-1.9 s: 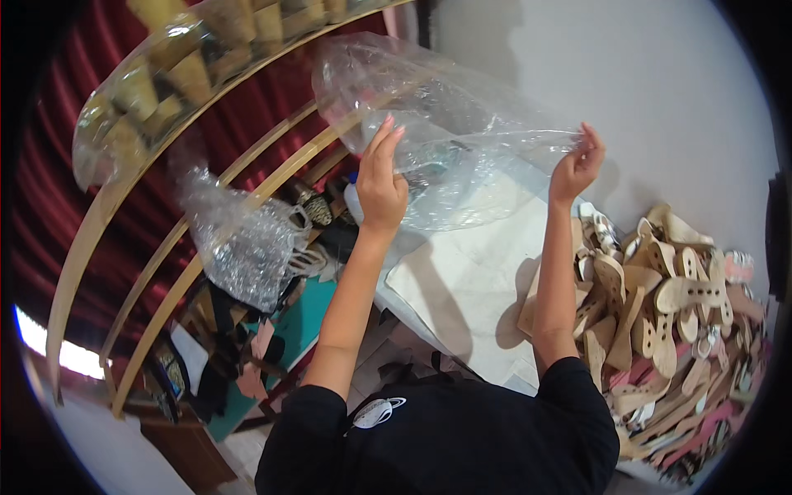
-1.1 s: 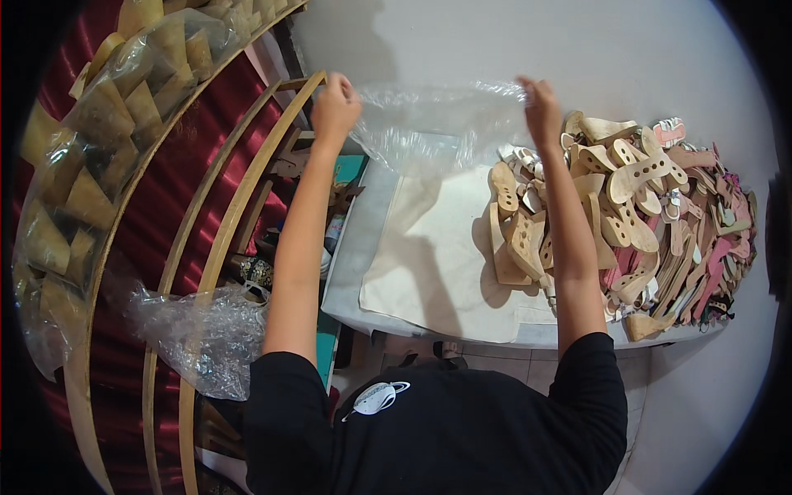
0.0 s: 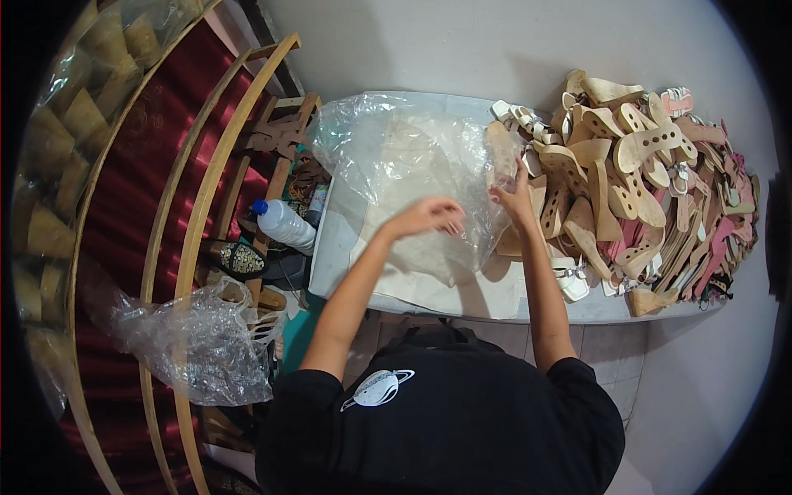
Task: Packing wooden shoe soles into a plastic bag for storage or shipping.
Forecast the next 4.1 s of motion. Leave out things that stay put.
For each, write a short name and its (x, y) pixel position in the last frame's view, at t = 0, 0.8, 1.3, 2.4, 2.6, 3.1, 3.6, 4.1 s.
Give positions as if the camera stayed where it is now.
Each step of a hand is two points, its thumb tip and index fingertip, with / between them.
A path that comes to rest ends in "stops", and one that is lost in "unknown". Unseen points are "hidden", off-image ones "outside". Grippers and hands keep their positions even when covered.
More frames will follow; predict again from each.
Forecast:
clear plastic bag: (415, 179) (414, 146) (422, 154) (412, 146) (410, 159) (411, 172) stops
wooden wedge sole with holes: (509, 240) (509, 240) (509, 240) (509, 240) (509, 240) (509, 240) (499, 226) (506, 220)
left hand: (456, 217)/(458, 215) (323, 95)/(301, 95) (448, 230)/(402, 182) (334, 211)/(333, 205) (336, 206)/(334, 200) (409, 249)/(402, 233) (499, 194)/(486, 176) (491, 190)/(477, 175)
right hand: (496, 185)/(518, 162) (501, 109)/(505, 86) (446, 165)/(467, 139) (485, 214)/(480, 194) (482, 214)/(480, 194) (490, 252)/(496, 230) (520, 263)/(526, 246) (546, 249)/(547, 232)

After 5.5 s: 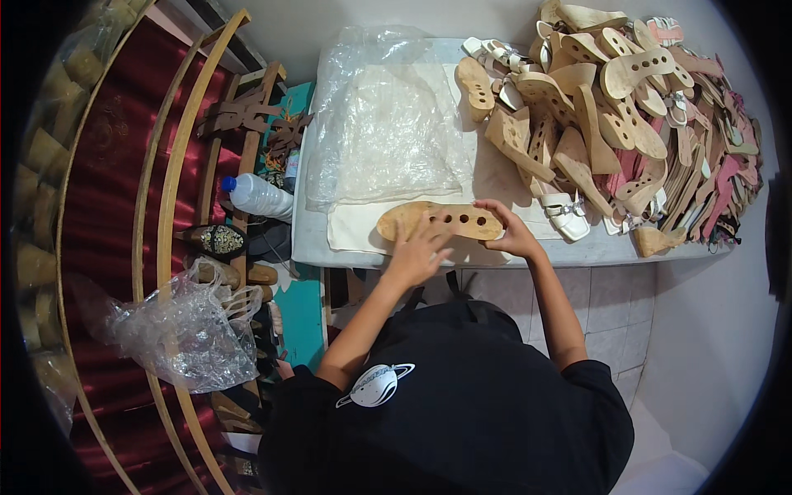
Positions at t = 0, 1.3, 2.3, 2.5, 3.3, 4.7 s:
wooden wedge sole with holes: (514, 141) (518, 141) (466, 188) (465, 188) (472, 212) (460, 217)
left hand: (449, 259)/(447, 226) (436, 247)/(434, 212) (492, 224)/(437, 171) (498, 219)/(441, 180) (422, 232)/(429, 188) (426, 251)/(413, 199)
right hand: (485, 246)/(480, 203) (539, 167)/(535, 148) (489, 223)/(499, 170) (482, 247)/(483, 187) (536, 216)/(528, 220) (475, 239)/(460, 205)

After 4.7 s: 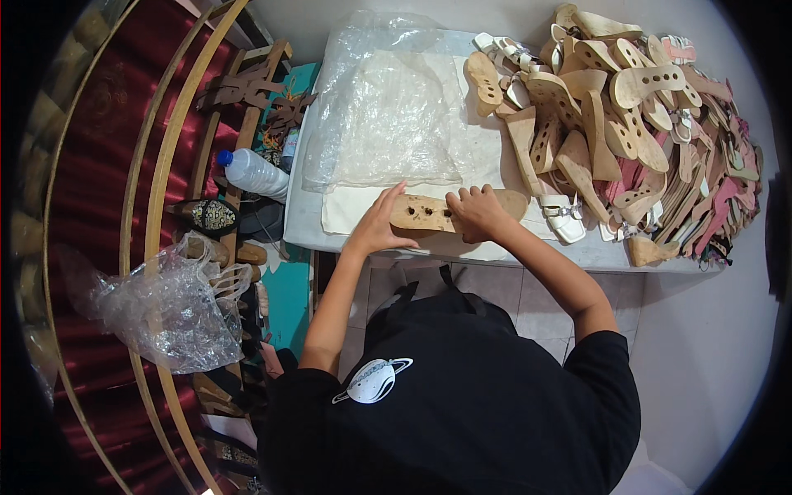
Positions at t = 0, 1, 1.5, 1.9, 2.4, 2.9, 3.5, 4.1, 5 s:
clear plastic bag: (384, 105) (384, 105) (384, 105) (381, 104) (391, 107) (398, 118) (390, 127) (397, 98) (415, 110)
wooden wedge sole with holes: (455, 213) (453, 213) (453, 213) (448, 223) (453, 208) (429, 175) (414, 144) (402, 91) (388, 79)
left hand: (419, 245)/(410, 192) (418, 232)/(406, 208) (363, 195)/(356, 168) (389, 176)/(390, 160) (391, 154)/(400, 146) (433, 178)/(452, 167) (424, 229)/(457, 210) (420, 248)/(466, 228) (481, 268)/(499, 247)
right hand: (469, 237)/(457, 201) (465, 227)/(453, 202) (464, 224)/(453, 203) (460, 233)/(448, 212) (464, 224)/(454, 199) (430, 195)/(430, 164) (413, 149)/(413, 131) (400, 92)/(403, 81) (419, 101)/(398, 82)

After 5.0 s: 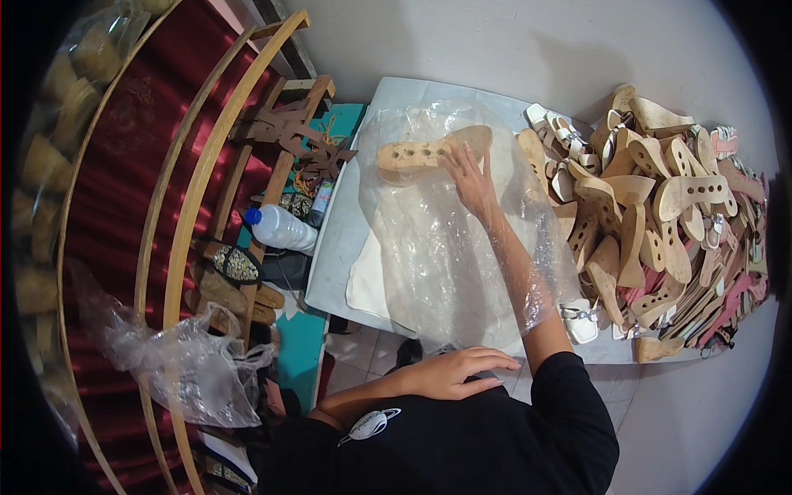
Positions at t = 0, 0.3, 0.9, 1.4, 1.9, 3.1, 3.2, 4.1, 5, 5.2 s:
clear plastic bag: (464, 225) (467, 225) (461, 214) (450, 211) (446, 207) (452, 191) stops
wooden wedge sole with holes: (427, 171) (432, 171) (433, 168) (430, 165) (424, 159) (423, 141) (420, 145) (418, 139) stops
wooden wedge sole with holes: (434, 151) (436, 150) (431, 154) (428, 150) (422, 142) (420, 124) (418, 129) (417, 122) stops
left hand: (494, 386)/(515, 368) (504, 313)/(502, 289) (404, 170)/(382, 188) unknown
right hand: (462, 180)/(444, 157) (469, 182)/(453, 159) (464, 167)/(483, 160) (452, 157)/(462, 148) (451, 158)/(459, 153) (477, 133)/(459, 135) (472, 134)/(451, 133) (451, 130)/(444, 136) (448, 143)/(459, 142) (458, 131)/(465, 137)

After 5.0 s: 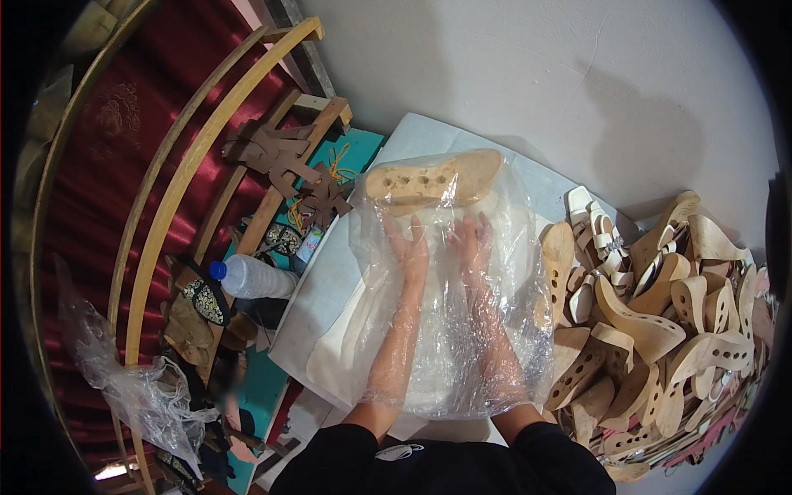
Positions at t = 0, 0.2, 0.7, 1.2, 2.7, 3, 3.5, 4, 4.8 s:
clear plastic bag: (448, 281) (449, 280) (445, 279) (444, 278) (434, 296) (442, 291) (441, 287) (440, 288) (447, 274)
wooden wedge sole with holes: (431, 203) (433, 202) (429, 202) (429, 200) (439, 234) (443, 232) (446, 228) (443, 224) (442, 189)
wooden wedge sole with holes: (434, 181) (437, 181) (431, 178) (433, 176) (428, 205) (432, 203) (439, 200) (438, 198) (445, 167)
left hand: (417, 218)/(383, 209) (405, 213)/(384, 204) (397, 215)/(373, 205) (397, 220)/(377, 201) (407, 265)/(377, 243) (415, 250)/(382, 231) (417, 232)/(383, 206) (414, 224)/(373, 207) (469, 254)/(460, 226)
right hand: (465, 220)/(481, 214) (481, 208)/(490, 208) (454, 210)/(492, 192) (470, 202)/(475, 196) (483, 256)/(501, 243) (485, 242)/(504, 237) (491, 222)/(506, 227) (482, 226)/(503, 225) (481, 168)/(500, 169)

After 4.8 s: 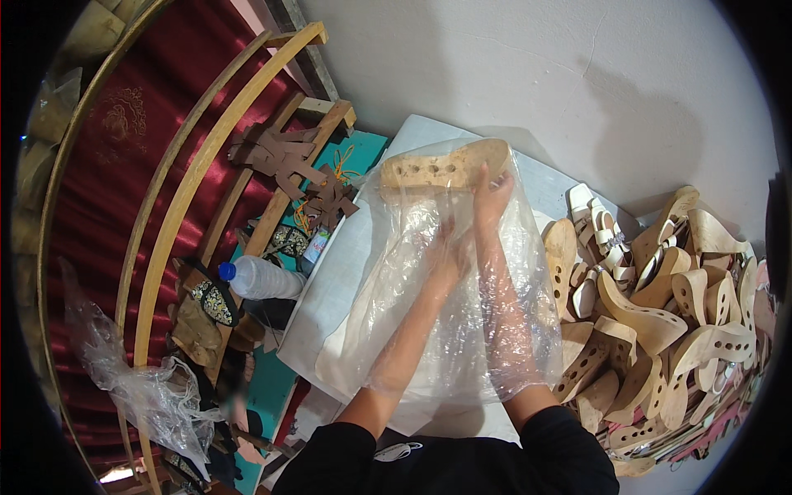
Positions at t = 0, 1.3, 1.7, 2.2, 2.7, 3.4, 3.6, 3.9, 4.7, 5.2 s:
clear plastic bag: (449, 272) (442, 264) (436, 259) (437, 259) (441, 261) (432, 261) (435, 257) (434, 255) (431, 255) (434, 262)
wooden wedge sole with holes: (442, 189) (434, 182) (431, 179) (433, 179) (438, 177) (431, 180) (434, 179) (431, 177) (431, 179) (431, 187)
wooden wedge sole with holes: (444, 167) (432, 161) (430, 158) (433, 156) (437, 155) (430, 156) (434, 155) (431, 154) (431, 154) (429, 162)
left hand: (470, 252)/(461, 225) (453, 220)/(430, 187) (453, 228)/(438, 187) (447, 239)/(437, 188) (439, 215)/(433, 184) (420, 194)/(399, 179) (417, 188)/(412, 181) (419, 185)/(406, 180) (421, 186)/(376, 186) (443, 276)/(411, 247)
right hand: (480, 167)/(499, 168) (462, 176)/(476, 152) (462, 174)/(471, 152) (451, 178)/(472, 151) (454, 193)/(476, 165) (444, 193)/(477, 172) (445, 186)/(480, 168) (450, 186)/(484, 170) (443, 200)/(477, 178) (448, 276)/(463, 247)

